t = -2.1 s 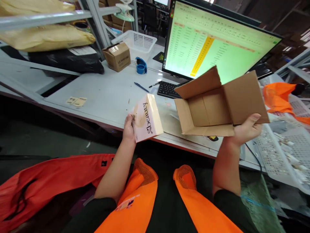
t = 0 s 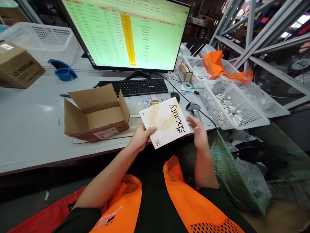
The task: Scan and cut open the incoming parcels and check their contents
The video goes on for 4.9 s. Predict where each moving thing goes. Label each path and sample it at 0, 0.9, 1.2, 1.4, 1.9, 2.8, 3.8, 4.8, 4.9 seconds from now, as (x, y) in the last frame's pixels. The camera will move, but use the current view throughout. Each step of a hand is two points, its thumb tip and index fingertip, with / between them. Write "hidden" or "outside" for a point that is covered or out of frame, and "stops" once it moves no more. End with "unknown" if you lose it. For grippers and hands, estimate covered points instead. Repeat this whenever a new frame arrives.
cream Sbeauty product box: (166, 122) (156, 126) (150, 132) (136, 134) (126, 135) stops
grey handheld barcode scanner: (195, 111) (194, 118) (198, 117) (196, 115) (198, 114) stops
left hand: (158, 129)/(157, 125) (148, 141)/(151, 139) (140, 139)/(144, 140) (124, 141)/(128, 142) (114, 141)/(119, 138) (114, 139)/(120, 132) (113, 138)/(119, 130) (114, 138)/(118, 132) (114, 138)/(118, 133)
right hand: (195, 125)/(191, 117) (191, 128)/(188, 122) (192, 119)/(194, 118) (194, 115)/(196, 115) (153, 98)/(154, 95) (149, 98)/(149, 92) (151, 95)/(155, 88) (146, 95)/(148, 91) (147, 97)/(149, 92)

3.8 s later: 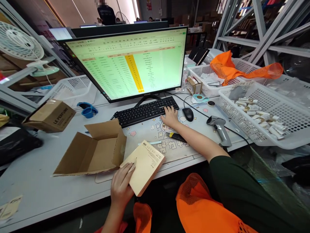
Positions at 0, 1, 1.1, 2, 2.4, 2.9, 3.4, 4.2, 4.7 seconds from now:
cream Sbeauty product box: (143, 166) (143, 167) (143, 166) (145, 164) (129, 161) (149, 190) hidden hidden hidden
small clear plastic packet: hidden hidden hidden hidden hidden hidden outside (138, 179) (160, 129)
left hand: (131, 174)/(135, 166) (131, 174)/(134, 167) (131, 174)/(135, 168) (133, 173)/(135, 166) (124, 172)/(122, 166) (120, 213)/(133, 193) unknown
right hand: (162, 115)/(165, 107) (157, 117)/(159, 111) (159, 118)/(160, 112) (160, 117)/(160, 110) (159, 117)/(158, 115) (130, 218)/(129, 192) outside (139, 188)/(144, 177) (161, 124)/(165, 127)

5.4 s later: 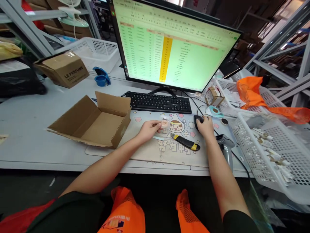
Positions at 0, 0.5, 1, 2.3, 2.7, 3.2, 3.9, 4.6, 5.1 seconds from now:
small clear plastic packet: (164, 124) (161, 113) (163, 132) stops
left hand: (162, 124)/(162, 125) (159, 117)/(161, 120) (142, 115)/(138, 109) (135, 108)/(128, 102) (135, 107)/(124, 101) (131, 103)/(122, 100) (132, 104)/(125, 101) (133, 105)/(126, 101) (145, 110)/(141, 102)
right hand: (198, 118)/(200, 116) (195, 123)/(199, 115) (195, 123)/(197, 117) (197, 121)/(199, 116) (196, 121)/(197, 115) (197, 121)/(198, 115) (197, 121)/(198, 116) (197, 122)/(198, 116) (190, 117)/(190, 112)

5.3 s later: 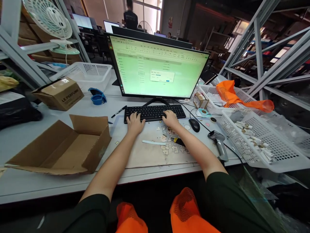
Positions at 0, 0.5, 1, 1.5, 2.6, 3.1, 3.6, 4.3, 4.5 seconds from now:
right hand: (165, 116)/(164, 112) (162, 114)/(161, 109) (180, 118)/(179, 112) (181, 119)/(179, 116) (191, 124)/(192, 119) stops

